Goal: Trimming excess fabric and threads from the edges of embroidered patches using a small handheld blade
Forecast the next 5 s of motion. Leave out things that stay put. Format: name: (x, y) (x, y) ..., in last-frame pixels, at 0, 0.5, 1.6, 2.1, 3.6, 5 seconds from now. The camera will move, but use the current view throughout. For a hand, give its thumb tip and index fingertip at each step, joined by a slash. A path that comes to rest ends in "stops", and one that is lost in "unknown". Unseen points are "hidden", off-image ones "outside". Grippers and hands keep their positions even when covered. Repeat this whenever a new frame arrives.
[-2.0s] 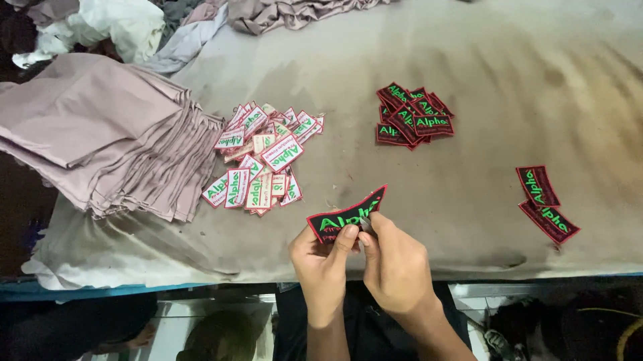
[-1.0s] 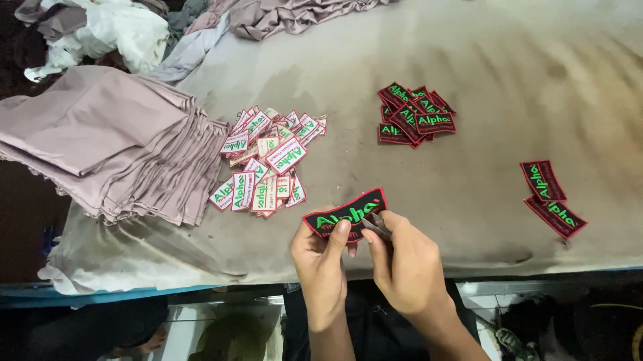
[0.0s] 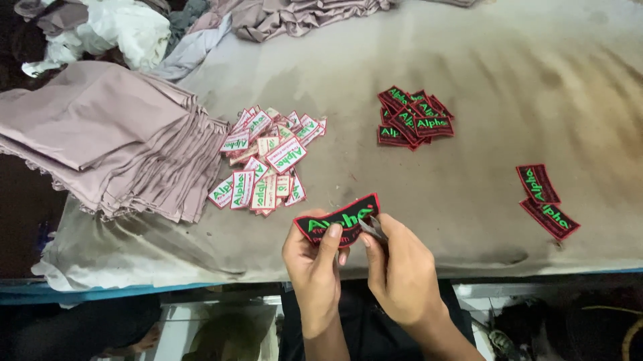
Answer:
black embroidered Alpha patch with red border: (338, 222) (333, 223) (324, 229) (324, 231) (336, 230) (330, 193)
small metal thread snips: (373, 230) (366, 230) (359, 229) (355, 231) (402, 242) (373, 222)
left hand: (335, 226)/(331, 222) (333, 229)/(323, 222) (337, 233)/(318, 228) (338, 232)/(319, 221) (345, 230)/(332, 235) (339, 224)/(343, 235)
right hand: (371, 240)/(377, 222) (363, 240)/(369, 222) (358, 241)/(363, 221) (356, 240)/(353, 226) (369, 233)/(369, 224) (368, 234)/(370, 211)

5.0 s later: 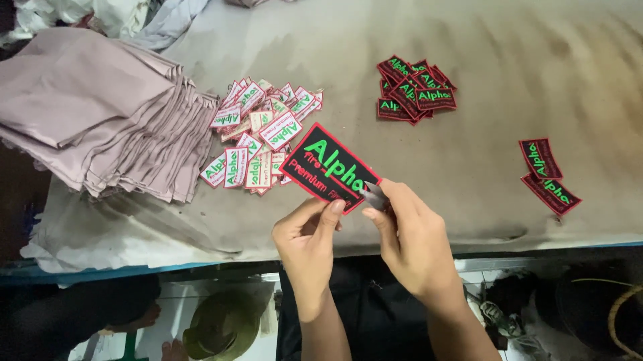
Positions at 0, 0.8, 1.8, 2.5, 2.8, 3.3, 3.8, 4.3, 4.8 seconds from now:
black embroidered Alpha patch with red border: (331, 168) (322, 166) (322, 165) (320, 168) (318, 166) (314, 170) (317, 177) (319, 167) (317, 183)
small metal thread snips: (377, 198) (360, 218) (369, 204) (362, 199) (367, 198) (363, 201) (370, 195) (375, 189) (367, 194)
left hand: (340, 201)/(344, 212) (332, 198)/(332, 203) (329, 199)/(328, 198) (332, 198)/(334, 197) (328, 197)/(330, 196) (329, 197)/(327, 194) (330, 199)/(328, 198) (335, 192)/(334, 190) (347, 199)/(337, 197)
right hand: (372, 210)/(373, 187) (359, 230)/(363, 214) (369, 214)/(376, 203) (364, 207)/(362, 196) (368, 207)/(368, 198) (366, 210)/(362, 203) (371, 205)/(376, 193) (377, 203)/(378, 192) (373, 207)/(372, 196)

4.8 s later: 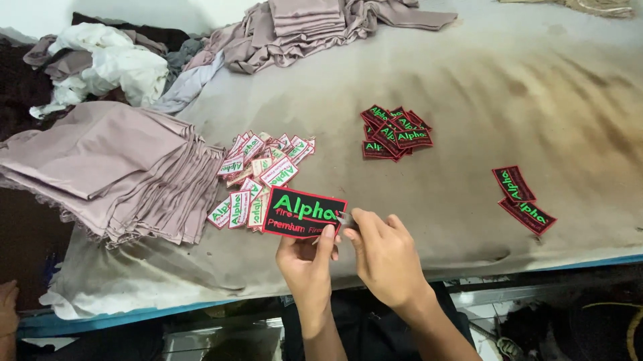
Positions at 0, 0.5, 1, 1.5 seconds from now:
black embroidered Alpha patch with red border: (304, 214) (302, 217) (328, 217) (388, 150)
small metal thread snips: (348, 221) (355, 221) (379, 225) (428, 156)
left hand: (330, 225)/(322, 225) (327, 227)/(324, 226) (329, 218)/(331, 220) (328, 197)/(336, 201)
right hand: (352, 231)/(353, 222) (361, 228)/(361, 233) (358, 215)/(354, 225) (411, 157)/(410, 166)

